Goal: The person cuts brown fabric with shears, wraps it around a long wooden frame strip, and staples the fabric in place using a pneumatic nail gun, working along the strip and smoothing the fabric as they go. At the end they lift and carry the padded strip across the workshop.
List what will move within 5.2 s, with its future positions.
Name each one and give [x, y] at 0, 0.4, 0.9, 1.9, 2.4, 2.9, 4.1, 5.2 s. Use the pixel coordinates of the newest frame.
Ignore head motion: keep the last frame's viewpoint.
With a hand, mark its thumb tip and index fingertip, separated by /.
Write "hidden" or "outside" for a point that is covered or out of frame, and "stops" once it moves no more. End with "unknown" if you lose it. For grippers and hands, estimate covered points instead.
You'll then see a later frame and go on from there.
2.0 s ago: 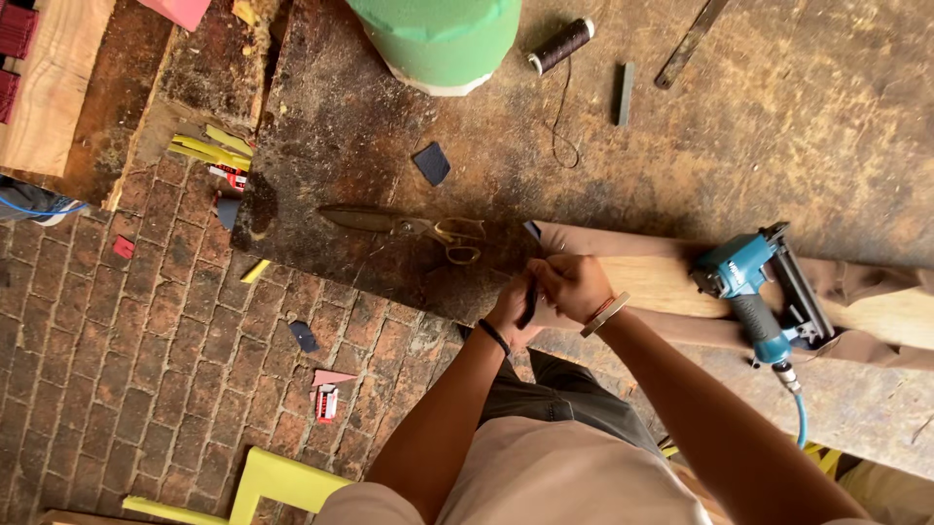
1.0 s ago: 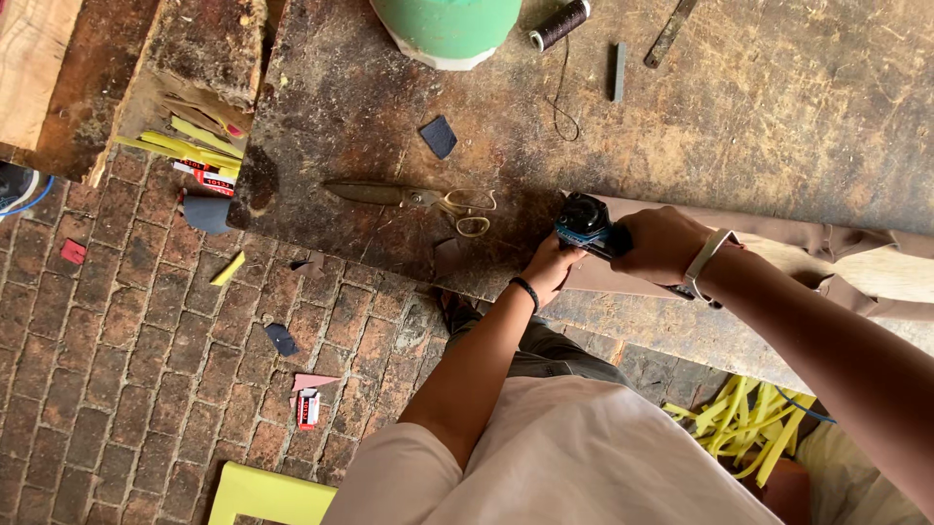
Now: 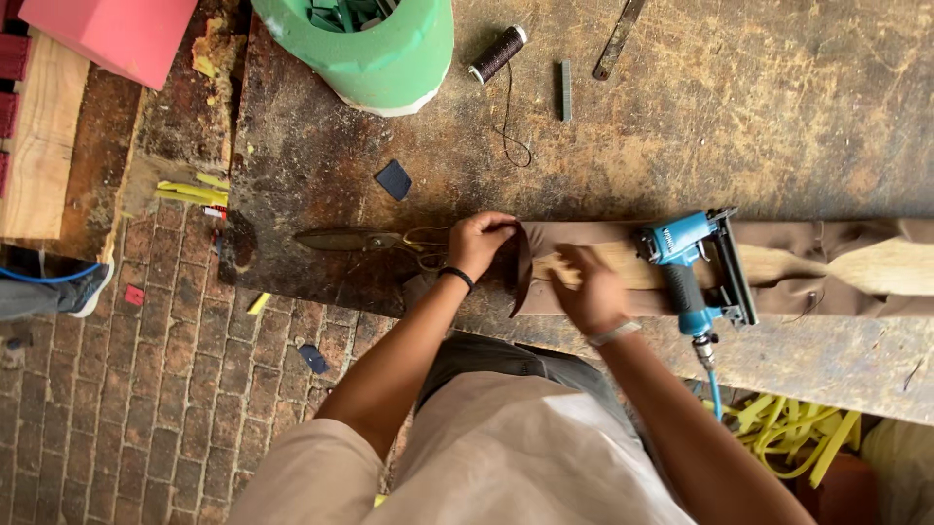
blue pneumatic staple gun: [695, 268] [695, 268] [695, 268] [704, 263] [577, 245] [534, 235] [609, 251] [563, 293]
long wooden strip wrapped in brown fabric: [744, 268] [713, 279] [698, 284] [742, 278] [770, 275] [755, 273] [747, 275] [580, 248]
left hand: [513, 227]/[514, 216] [517, 241]/[527, 236] [520, 253]/[530, 247] [551, 229]/[566, 229] [558, 218]/[571, 225] [561, 222]/[571, 232] [557, 218]/[555, 205] [485, 273]/[496, 270]
right hand: [550, 273]/[558, 248] [528, 252]/[532, 248] [533, 256]/[536, 254] [671, 308]/[730, 273] [607, 260]/[624, 249] [589, 251]/[607, 244] [646, 272]/[660, 259] [475, 263]/[473, 267]

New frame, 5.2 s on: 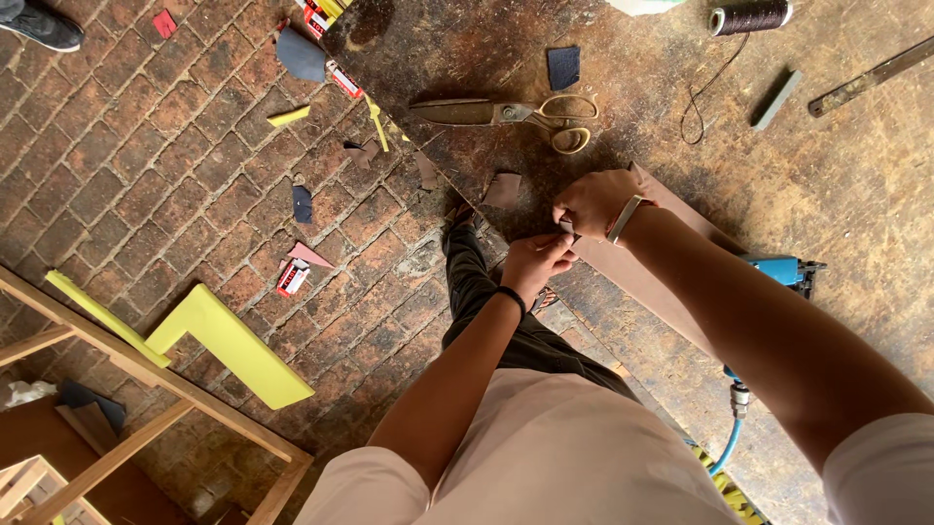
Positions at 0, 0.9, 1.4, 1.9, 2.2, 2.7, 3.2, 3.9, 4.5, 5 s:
blue pneumatic staple gun: [781, 274] [781, 274] [781, 274] [819, 299] [831, 268] [703, 198] [685, 217] [762, 306] [732, 384] [755, 491]
large brass-handled shears: [511, 114] [511, 114] [511, 114] [511, 114] [511, 114] [511, 114] [511, 114] [511, 114] [590, 152] [787, 251]
long wooden strip wrapped in brown fabric: [679, 270] [782, 347] [796, 345] [839, 344] [823, 339] [791, 341] [793, 335] [819, 346] [773, 380] [773, 380]
left hand: [568, 235]/[575, 239] [580, 255]/[579, 241] [588, 217]/[630, 241] [652, 229]/[649, 208] [658, 233]/[652, 214] [663, 233]/[660, 210] [660, 247]/[664, 216] [639, 252]/[637, 221] [559, 161]/[584, 138] [771, 241]/[808, 240]
right hand: [570, 218]/[561, 222] [587, 229]/[591, 266] [602, 228]/[602, 243] [756, 345]/[834, 322] [781, 289]/[823, 273] [700, 242]/[710, 238] [678, 256]/[695, 262] [715, 308]/[736, 328] [680, 368]/[683, 386] [694, 487]/[734, 477]

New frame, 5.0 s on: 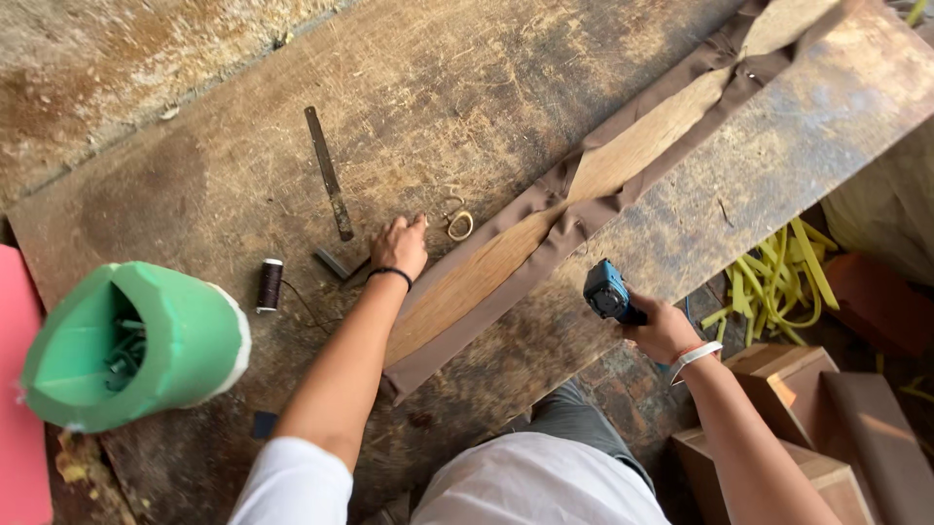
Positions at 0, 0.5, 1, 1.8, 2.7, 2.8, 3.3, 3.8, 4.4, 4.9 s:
blue pneumatic staple gun: [613, 296] [685, 224] [702, 237] stops
large brass-handled shears: [416, 241] [412, 204] [412, 204] [483, 259] [509, 412] [502, 410] [522, 412] [470, 394] [662, 315] [674, 289]
long wooden strip wrapped in brown fabric: [591, 182] [608, 173] [531, 259] [521, 278] [540, 227] stops
left hand: [415, 241]/[420, 213] [502, 207]/[481, 225] [364, 316]/[363, 342] [453, 342]/[448, 343] [447, 331]/[443, 335] [445, 336]/[440, 338] [439, 325]/[442, 327] [423, 328]/[424, 331] [593, 258]/[600, 249] [616, 171]/[604, 172]
right hand: [622, 332]/[620, 289] [683, 257]/[678, 219] [516, 227]/[502, 209] [511, 297]/[519, 302] [536, 433]/[550, 457] [521, 433]/[538, 455] [540, 443]/[552, 467] [484, 425]/[501, 445] [655, 352]/[666, 378] [685, 316]/[692, 343]

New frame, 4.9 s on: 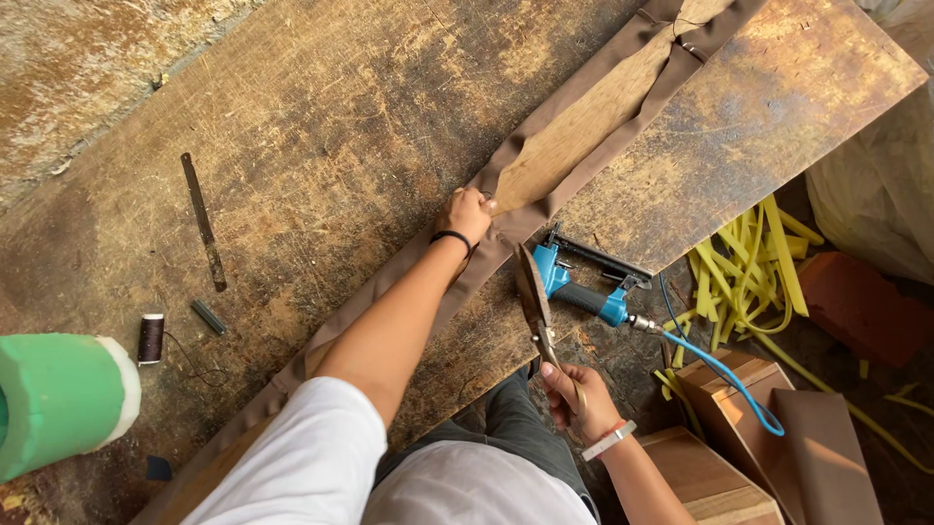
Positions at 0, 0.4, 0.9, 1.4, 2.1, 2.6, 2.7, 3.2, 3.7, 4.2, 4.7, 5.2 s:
large brass-handled shears: [541, 332] [517, 303] [509, 301] [508, 305] [562, 273] [713, 156] [707, 154] [672, 136] [654, 119] [663, 108] [658, 109] [532, 159]
left hand: [499, 197]/[487, 198] [485, 214]/[490, 203] [478, 227]/[478, 226] [474, 215]/[476, 216] [497, 235]/[498, 236] [655, 80]/[644, 69] [660, 56]/[646, 38] [637, 45]/[631, 47] [612, 39]/[611, 48] [623, 42]/[624, 50] [606, 24]/[611, 34] [398, 177]/[406, 179]
right hand: [545, 365]/[554, 392] [526, 329]/[530, 359] [504, 328]/[517, 353] [505, 331]/[521, 360] [560, 314]/[563, 345] [711, 191]/[714, 220] [708, 190]/[713, 218] [686, 159]/[680, 193] [673, 135]/[665, 171] [675, 127]/[673, 158] [661, 137]/[676, 162] [548, 193]/[562, 201]

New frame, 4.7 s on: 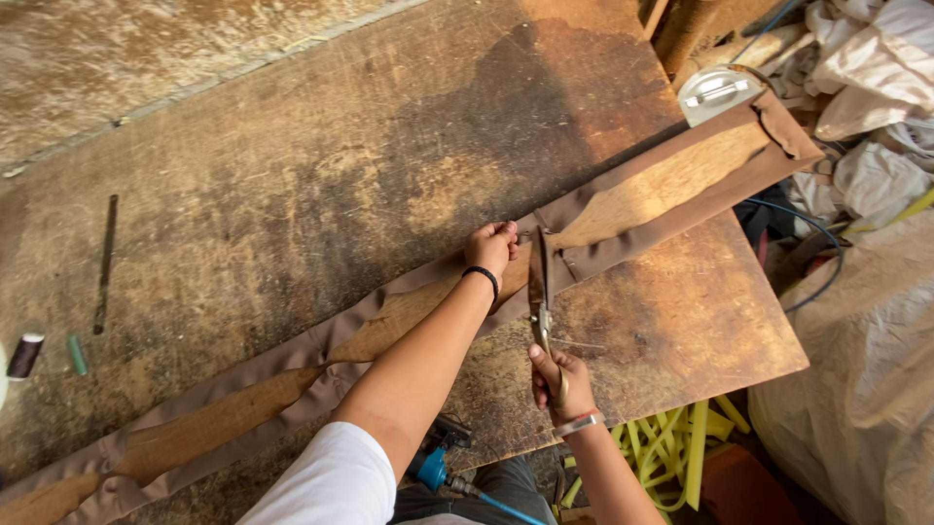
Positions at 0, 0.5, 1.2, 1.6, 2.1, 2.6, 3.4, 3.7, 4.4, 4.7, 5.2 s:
blue pneumatic staple gun: [435, 455] [435, 455] [435, 455] [424, 439] [451, 452] [638, 343] [654, 365] [654, 365] [654, 365] [654, 365] [630, 337]
large brass-handled shears: [541, 315] [410, 322] [227, 290] stops
long wooden strip wrapped in brown fabric: [409, 314] [409, 314] [313, 365] [416, 344] [474, 320] [502, 291] [517, 309] [514, 319] [497, 315] [477, 320] [458, 307]
left hand: [519, 216]/[523, 225] [281, 299]/[291, 302] [150, 443]/[161, 413] [296, 375]/[296, 344] [375, 368]/[372, 329] [438, 350]/[438, 296] [440, 352]/[461, 301] [513, 346]/[530, 268] [633, 214]/[639, 166] [579, 237]/[599, 179] [576, 230]/[599, 170]
right hand: [533, 345]/[543, 372] [411, 362]/[425, 372] [178, 339]/[176, 334] [385, 472]/[403, 434] [451, 479]/[453, 437] [620, 369]/[632, 334] [661, 242]/[639, 244] [668, 229]/[645, 227] [635, 198]/[620, 208] [615, 206]/[603, 217] [602, 349]/[632, 319]

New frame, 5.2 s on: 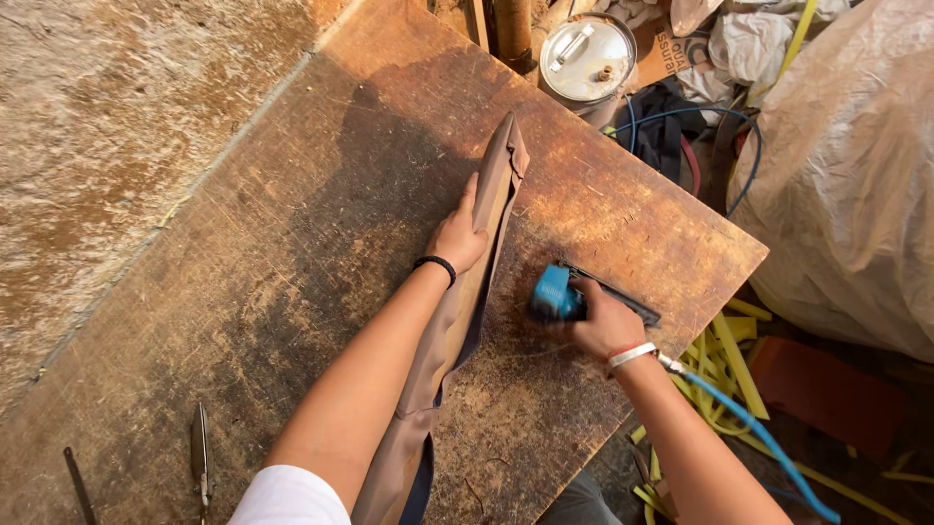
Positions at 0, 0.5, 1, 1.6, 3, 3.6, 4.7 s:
blue pneumatic staple gun: [581, 300] [545, 223] [548, 246] [579, 287] [576, 267] [506, 292] [467, 403]
long wooden strip wrapped in brown fabric: [438, 350] [436, 357] [437, 356] [441, 381] [435, 367] [421, 390] [423, 392]
left hand: [483, 231]/[470, 168] [480, 234]/[470, 170] [483, 246]/[471, 174] [522, 212]/[491, 167] [459, 296]/[444, 233] [451, 298]/[436, 232] [454, 295]/[428, 248]
right hand: [566, 324]/[577, 281] [533, 222]/[537, 228] [543, 267]/[563, 249] [499, 260]/[486, 276] [561, 291]/[589, 250] [499, 295]/[503, 299] [466, 417]/[477, 417]

